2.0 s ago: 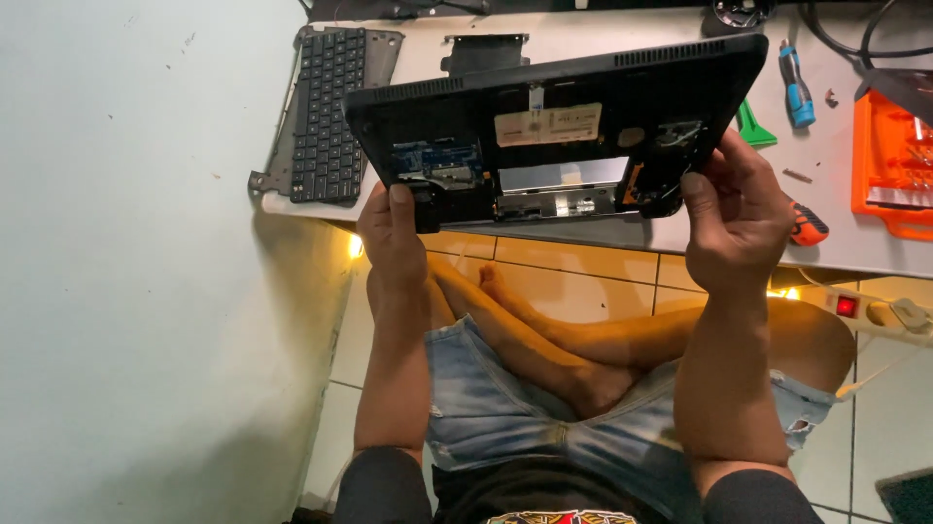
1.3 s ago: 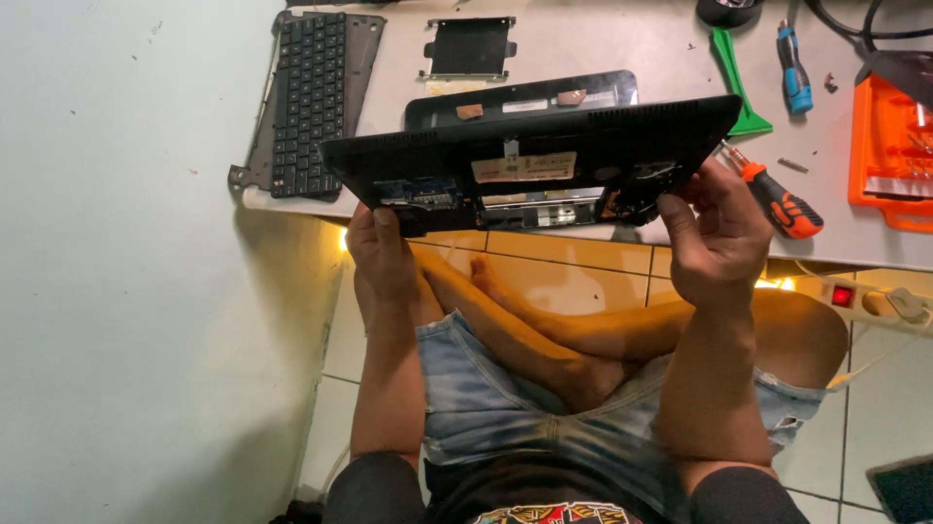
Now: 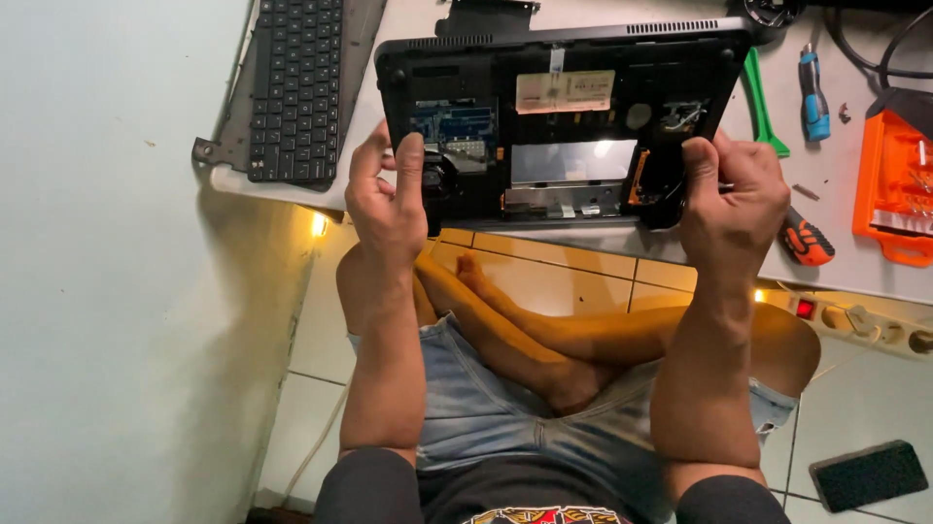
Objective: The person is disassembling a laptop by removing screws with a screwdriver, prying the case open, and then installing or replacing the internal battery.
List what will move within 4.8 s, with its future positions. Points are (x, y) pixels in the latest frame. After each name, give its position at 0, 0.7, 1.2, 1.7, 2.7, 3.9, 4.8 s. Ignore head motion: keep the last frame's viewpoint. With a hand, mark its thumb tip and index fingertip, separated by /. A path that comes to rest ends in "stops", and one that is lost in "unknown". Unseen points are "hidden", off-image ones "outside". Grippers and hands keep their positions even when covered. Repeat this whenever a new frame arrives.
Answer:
black laptop with open underside: (557, 131) (540, 142) (525, 138) (524, 137) (530, 132) (537, 128) (573, 139)
black printed label sheet: hidden hidden hidden hidden (571, 153) (585, 147) (592, 144)
left hand: (415, 145)/(401, 123) (429, 121)/(405, 97) (414, 127)/(402, 110) (410, 129)/(404, 116) (409, 101)/(407, 88) (431, 112)/(415, 91) (435, 101)/(426, 93)
right hand: (691, 137)/(689, 148) (657, 126)/(670, 118) (521, 12)/outside outside (616, 192)/(607, 178) (635, 190)/(615, 185) (653, 195)/(627, 189)

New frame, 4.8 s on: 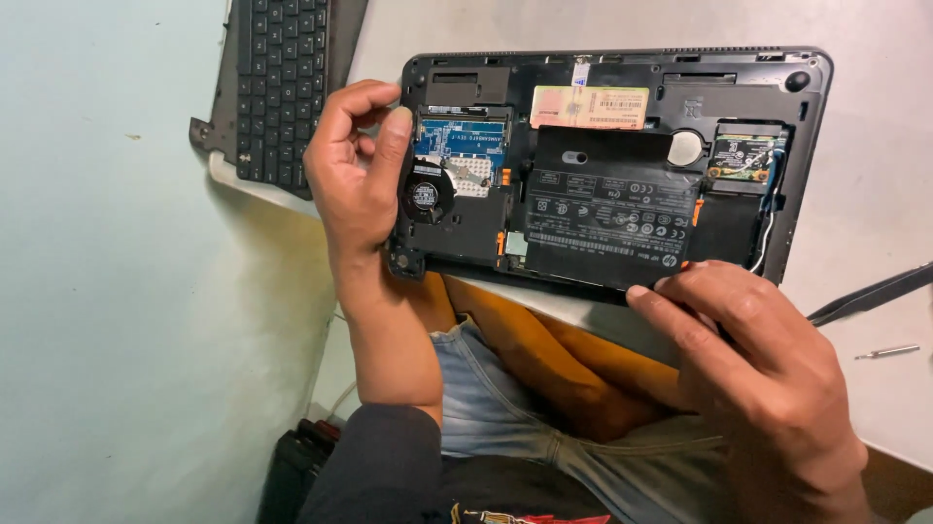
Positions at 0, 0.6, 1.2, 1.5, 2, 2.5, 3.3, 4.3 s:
black laptop with open underside: (605, 172) (567, 177) (482, 175) (478, 174) (477, 175) (477, 178) (473, 182) (465, 183)
black printed label sheet: (609, 208) (589, 207) (552, 217) (552, 217) (558, 218) (562, 220) (595, 249) (599, 228)
left hand: (400, 114)/(395, 95) (392, 117)/(388, 97) (377, 124)/(370, 99) (375, 125)/(370, 98) stops
right hand: (680, 316)/(644, 293) (634, 274)/(644, 231) (557, 211)/(558, 156) (559, 207)/(554, 159) (569, 203)/(557, 159) (579, 186)/(588, 136) (618, 206)/(602, 192) (617, 158)/(615, 154)

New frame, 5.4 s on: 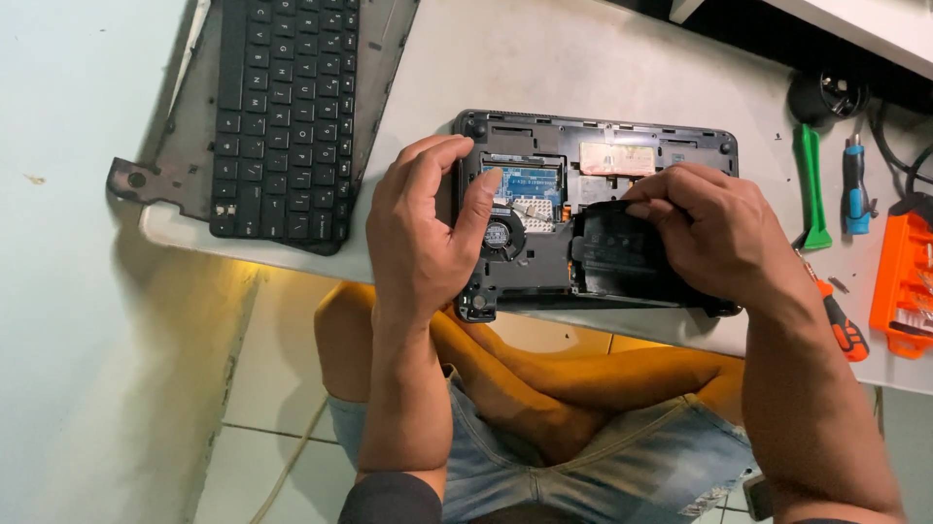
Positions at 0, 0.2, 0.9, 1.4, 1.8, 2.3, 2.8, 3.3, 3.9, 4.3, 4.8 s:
black laptop with open underside: (595, 215) (595, 214) (604, 216) (618, 216) (611, 208) (627, 199) (623, 185) (618, 180) (619, 185) (629, 187) (620, 199)
black printed label sheet: (630, 253) (625, 253) (617, 255) (621, 245) (644, 246) (657, 251) (659, 243) (665, 226) (655, 234) (668, 222) (631, 226)
left hand: (493, 176)/(469, 148) (494, 174)/(469, 148) (483, 171)/(473, 150) (492, 170)/(473, 141) (619, 227)/(639, 187) (623, 214)/(635, 214) (633, 203)/(646, 207) (626, 191)/(637, 196) (618, 198)/(637, 198) (611, 212)/(649, 165) (482, 287)/(486, 264)
right hand: (647, 202)/(635, 201) (644, 205)/(632, 202) (643, 203)/(624, 199) (613, 223)/(649, 154) (679, 249)/(750, 190) (665, 287)/(701, 239) (667, 279)/(702, 230) (699, 256)/(722, 222) (697, 247)/(720, 200) (688, 325)/(719, 288) (649, 289)/(644, 274)

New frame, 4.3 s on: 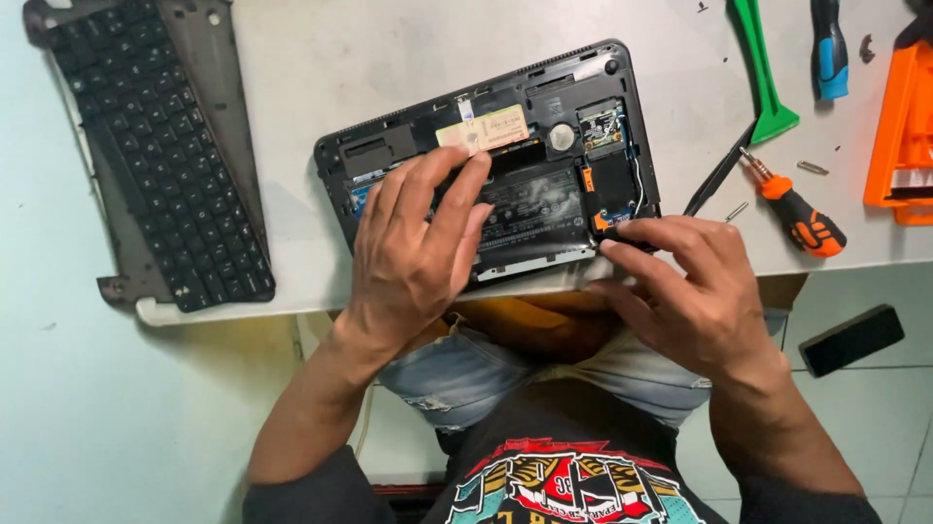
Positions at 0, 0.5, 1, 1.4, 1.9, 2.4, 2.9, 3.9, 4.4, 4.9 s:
black laptop with open underside: (488, 172) (479, 191) (484, 192) (484, 184) (490, 184) (487, 182) (487, 180) (491, 182) (493, 178) (502, 175)
left hand: (479, 202)/(477, 164) (373, 312)/(369, 292) (492, 275)/(483, 248) (499, 272)/(491, 263) (503, 281)/(500, 262) (502, 279)/(501, 265) (499, 281)/(498, 267) (500, 277)/(500, 276) (509, 273)/(504, 272) (517, 270)/(513, 270)
right hand: (595, 283)/(611, 246) (546, 258)/(537, 246) (615, 248)/(596, 216) (645, 266)/(653, 242) (606, 253)/(606, 246) (615, 245)/(603, 242) (624, 247)/(612, 237) (623, 251)/(630, 228) (639, 245)/(653, 217) (635, 251)/(665, 218)

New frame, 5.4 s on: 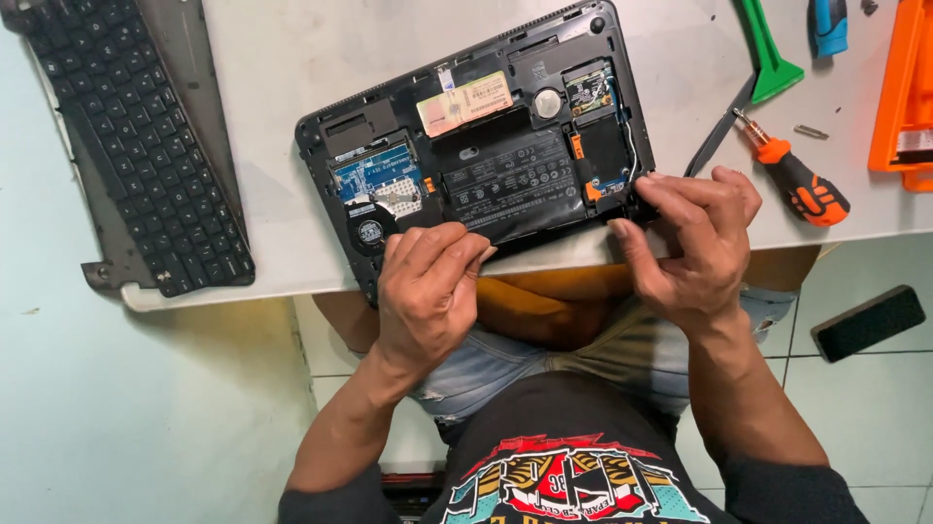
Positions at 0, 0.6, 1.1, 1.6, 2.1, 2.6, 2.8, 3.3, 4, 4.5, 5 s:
black laptop with open underside: (475, 146) (474, 144) (476, 141) (472, 147) (463, 161) (455, 164) (456, 163) (457, 159) (467, 141) stops
black printed label sheet: (509, 180) (510, 176) (509, 173) (502, 177) (492, 179) (487, 182) (487, 182) (493, 178) (506, 182) stops
left hand: (483, 242)/(483, 244) (483, 241)/(487, 244) (488, 239)/(491, 243) (459, 272)/(440, 243) (438, 265)/(443, 260) (427, 270)/(447, 256) (425, 270)/(449, 253) (442, 268)/(447, 246) (471, 253)/(460, 248) stops
right hand: (615, 220)/(646, 188) (618, 219)/(645, 190) (616, 219)/(644, 192) (594, 236)/(625, 196) (478, 240)/(468, 246) (478, 250)/(470, 249) (480, 251)/(462, 244) (479, 255)/(469, 245) (643, 208)/(653, 189) (611, 214)/(624, 192) (610, 217)/(625, 192)

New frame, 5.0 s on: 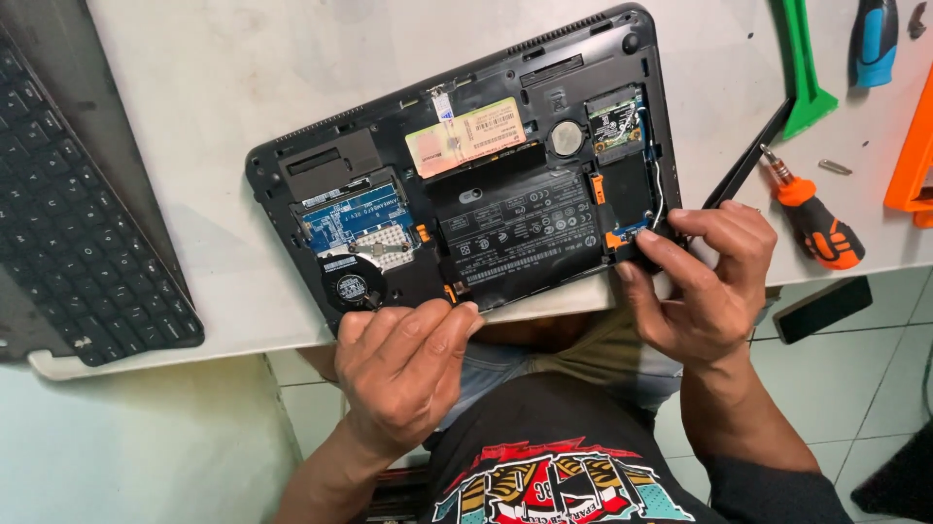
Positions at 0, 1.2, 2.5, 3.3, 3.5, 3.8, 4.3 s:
black laptop with open underside: (466, 175) (491, 187) (468, 212) (470, 196) (468, 196) (474, 196) (471, 207)
black printed label sheet: (515, 223) (530, 220) (506, 233) (513, 241) (519, 235) (524, 236) (524, 243)
left hand: (477, 312)/(470, 309) (478, 313)/(463, 294) (440, 310)/(449, 301) (461, 297)/(452, 312) (465, 299)/(452, 311) (487, 311)/(472, 303) (485, 312)/(480, 305)
right hand: (628, 263)/(649, 239) (543, 300)/(539, 295) (499, 297)/(491, 291) (656, 257)/(664, 249) (630, 268)/(641, 254) (620, 269)/(633, 255) (591, 310)/(604, 277)

